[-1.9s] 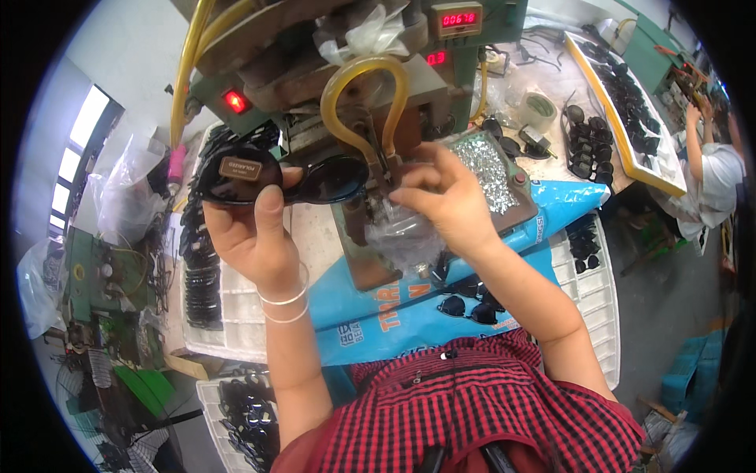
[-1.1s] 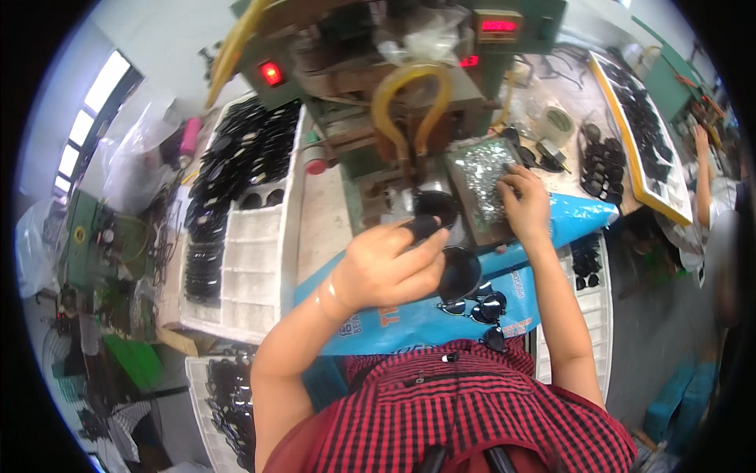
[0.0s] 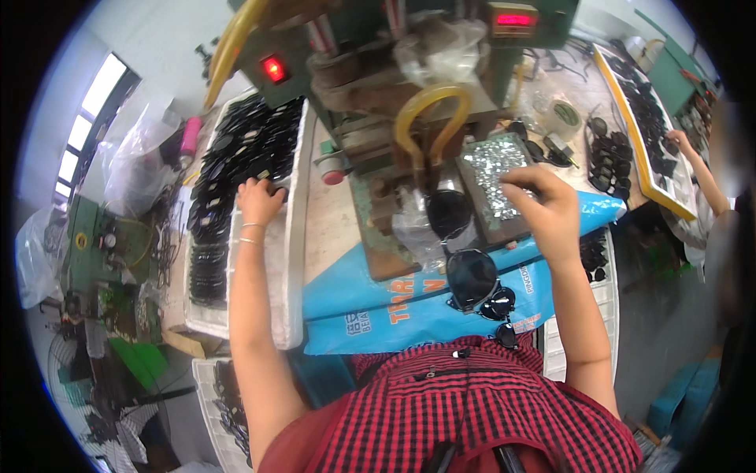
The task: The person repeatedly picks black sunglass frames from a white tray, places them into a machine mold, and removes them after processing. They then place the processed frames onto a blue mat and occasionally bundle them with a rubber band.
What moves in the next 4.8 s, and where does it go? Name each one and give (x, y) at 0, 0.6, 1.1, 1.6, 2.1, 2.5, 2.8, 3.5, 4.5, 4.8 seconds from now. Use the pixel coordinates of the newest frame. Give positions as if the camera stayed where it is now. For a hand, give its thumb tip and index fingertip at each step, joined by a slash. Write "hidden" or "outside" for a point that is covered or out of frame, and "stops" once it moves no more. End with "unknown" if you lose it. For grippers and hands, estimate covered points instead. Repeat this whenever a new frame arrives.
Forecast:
black clip-on sunglasses: (267, 189) (254, 185) (372, 256) (459, 245) (460, 243) (460, 243) (460, 243) hidden hidden hidden
black clip-on sunglasses: hidden hidden hidden hidden hidden hidden (270, 198) (334, 177) (324, 197) (316, 151)
left hand: (280, 192)/(270, 190) (261, 190)/(249, 183) (346, 269)/(343, 259) (444, 253)/(452, 253) (292, 194)/(288, 185) (253, 189)/(249, 183) (273, 195)/(269, 191) (333, 184)/(273, 153) (332, 206)/(272, 170) (301, 168)/(260, 129)
right hand: (508, 190)/(505, 178) (427, 186)/(432, 145) (491, 198)/(492, 171) (510, 180)/(512, 172) (518, 179)/(516, 168) (533, 187)/(533, 178) (469, 182)/(466, 160) (424, 187)/(436, 149) (518, 172)/(515, 169) (520, 172)/(519, 160)

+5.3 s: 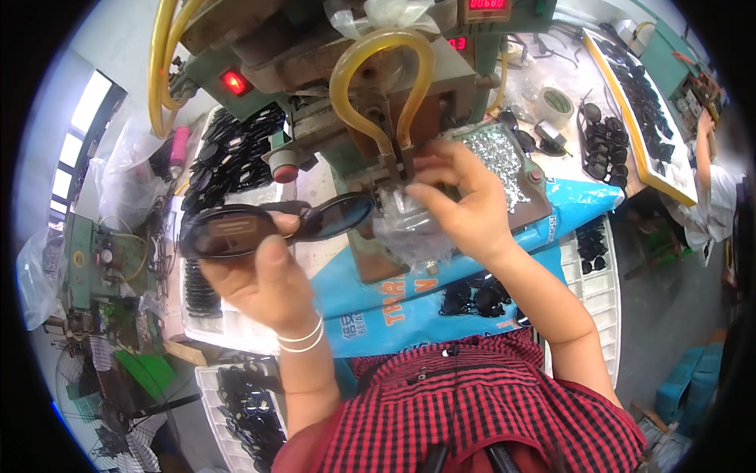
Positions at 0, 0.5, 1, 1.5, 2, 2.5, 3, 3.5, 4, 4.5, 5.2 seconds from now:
black clip-on sunglasses: (286, 225) (296, 222) (441, 249) (426, 257) (436, 262) (436, 262) (436, 262) hidden hidden hidden hidden
black clip-on sunglasses: hidden hidden hidden hidden hidden (246, 259) (294, 179) (296, 181) (437, 242) (441, 243) (441, 250)
left hand: (273, 243)/(225, 215) (322, 231)/(285, 212) (427, 268)/(430, 268) (440, 276)/(445, 267) (212, 319)/(207, 309) (240, 260)/(237, 248) (273, 193)/(256, 157) (278, 199)/(239, 161) (427, 264)/(441, 259) (432, 268)/(437, 265) (242, 261)/(239, 254)
right hand: (417, 189)/(421, 149) (428, 196)/(427, 151) (500, 172)/(502, 164) (495, 141)/(494, 137) (489, 158)/(489, 146) (422, 182)/(431, 138) (408, 188)/(422, 146) (419, 199)/(420, 152) (498, 185)/(504, 179) (462, 162)/(464, 150) (502, 185)/(502, 174)

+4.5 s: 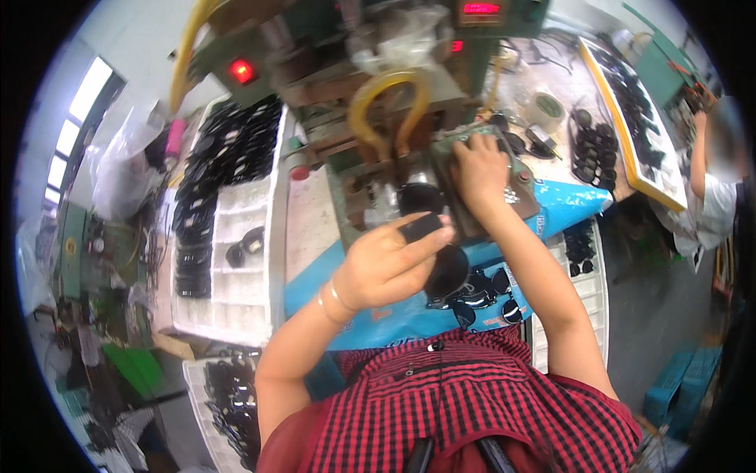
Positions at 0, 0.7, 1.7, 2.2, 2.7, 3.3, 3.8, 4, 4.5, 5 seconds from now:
black clip-on sunglasses: (246, 247) (240, 242) (359, 243) (430, 237) (432, 240) (432, 240) (432, 240) hidden hidden hidden
black clip-on sunglasses: hidden hidden hidden hidden hidden (196, 265) (278, 172) (289, 162) (429, 238) (432, 242)
left hand: (424, 259)/(428, 256) (236, 250)/(233, 242) (367, 228)/(354, 224) (415, 254)/(415, 259) (283, 250)/(275, 243) (199, 273)/(196, 269) (264, 183)/(219, 156) (277, 178)/(224, 152) (416, 253)/(419, 260) (291, 263)/(286, 254)
right hand: (457, 162)/(459, 151) (494, 185)/(495, 175) (450, 194)/(444, 166) (472, 183)/(476, 173) (485, 151)/(484, 142) (479, 176)/(475, 163) (410, 180)/(425, 131) (408, 190)/(424, 140) (483, 181)/(486, 172) (499, 161)/(497, 153)

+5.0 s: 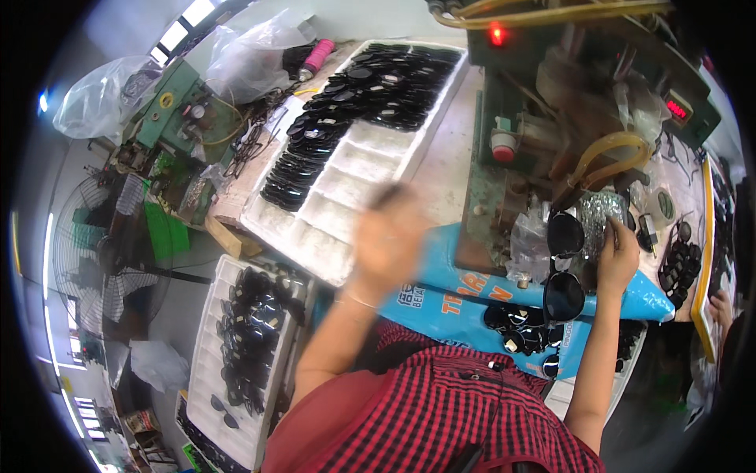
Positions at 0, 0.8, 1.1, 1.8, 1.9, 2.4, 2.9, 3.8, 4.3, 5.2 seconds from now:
black clip-on sunglasses: hidden (374, 170) (504, 143) (562, 262) (564, 261) (563, 265) (563, 265) hidden hidden hidden
black clip-on sunglasses: hidden hidden hidden hidden hidden hidden (288, 177) (473, 145) (542, 262) (542, 266)
left hand: (418, 221)/(421, 211) (356, 164)/(352, 152) (482, 149)/(468, 96) (534, 278)/(542, 277) (538, 279)/(545, 277) (320, 189)/(317, 181) (290, 191)/(293, 181) (484, 149)/(475, 108) (537, 263)/(543, 276) (280, 198)/(283, 193)
right hand: (613, 229)/(614, 221) (578, 210)/(587, 193) (561, 207)/(576, 177) (592, 241)/(598, 236) (601, 244)/(607, 233) (612, 233)/(615, 225) (602, 252)/(606, 239) (564, 215)/(576, 188) (594, 242)/(601, 234) (598, 230)/(603, 222)

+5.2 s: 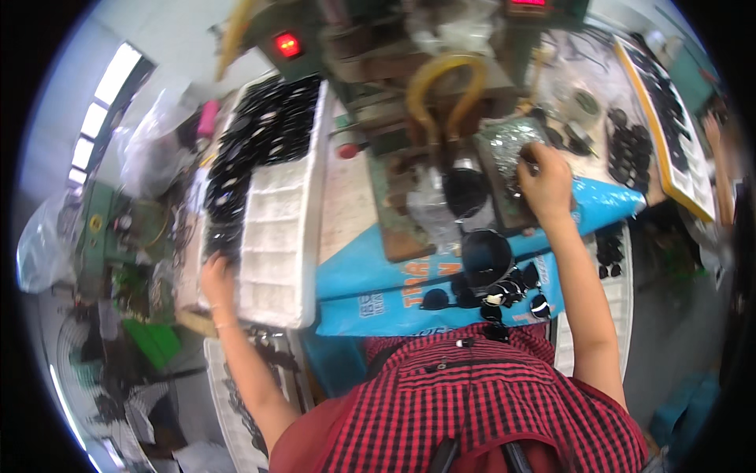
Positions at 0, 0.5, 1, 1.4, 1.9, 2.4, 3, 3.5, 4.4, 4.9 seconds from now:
black clip-on sunglasses: (221, 255) (269, 201) (352, 126) (475, 222) (482, 221) (477, 224) (477, 224) hidden hidden hidden
black clip-on sunglasses: hidden hidden hidden hidden hidden hidden (242, 233) (361, 129) (491, 214) (474, 224)
left hand: (225, 266)/(225, 261) (253, 209)/(243, 202) (309, 137)/(289, 104) (450, 252)/(455, 250) (475, 247)/(472, 251) (228, 249)/(225, 238) (239, 232)/(238, 226) (313, 125)/(299, 112) (475, 267)/(480, 257) (245, 235)/(242, 225)
right hand: (524, 162)/(525, 152) (496, 159)/(500, 136) (451, 165)/(464, 125) (532, 175)/(538, 167) (555, 159)/(556, 148) (543, 154)/(544, 146) (468, 159)/(482, 122) (455, 162)/(462, 123) (537, 159)/(538, 152) (543, 172)/(539, 161)

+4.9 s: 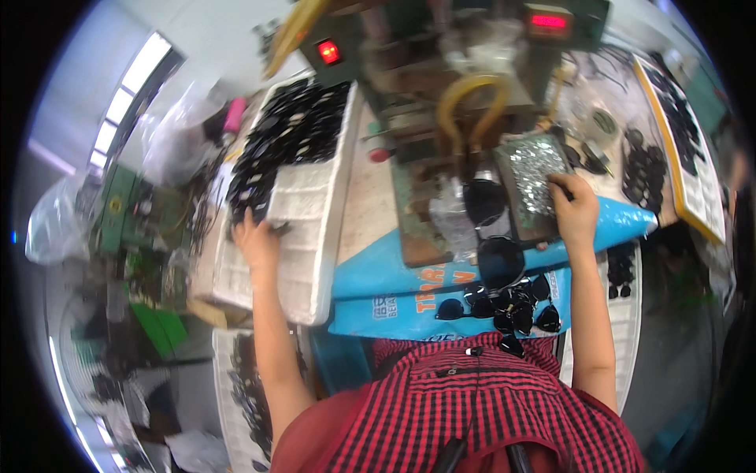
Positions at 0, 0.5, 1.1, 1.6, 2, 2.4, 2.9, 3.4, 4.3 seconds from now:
black clip-on sunglasses: (262, 225) (342, 192) (396, 174) (488, 230) (493, 232) (495, 233) (495, 233) hidden hidden
black clip-on sunglasses: hidden hidden hidden hidden hidden hidden (243, 235) (263, 212) (401, 166)
left hand: (267, 232)/(265, 222) (325, 189)/(318, 179) (410, 200)/(401, 178) (478, 252)/(483, 248) (466, 259)/(480, 247) (247, 245)/(248, 240) (246, 243)/(245, 236) (243, 216)/(227, 210) (368, 101)/(341, 80)
right hand: (558, 188)/(556, 177) (486, 172)/(492, 147) (486, 187)/(493, 148) (542, 186)/(548, 174) (550, 163)/(552, 159) (555, 181)/(556, 169) (492, 164)/(500, 131) (471, 174)/(487, 136) (558, 176)/(561, 171)

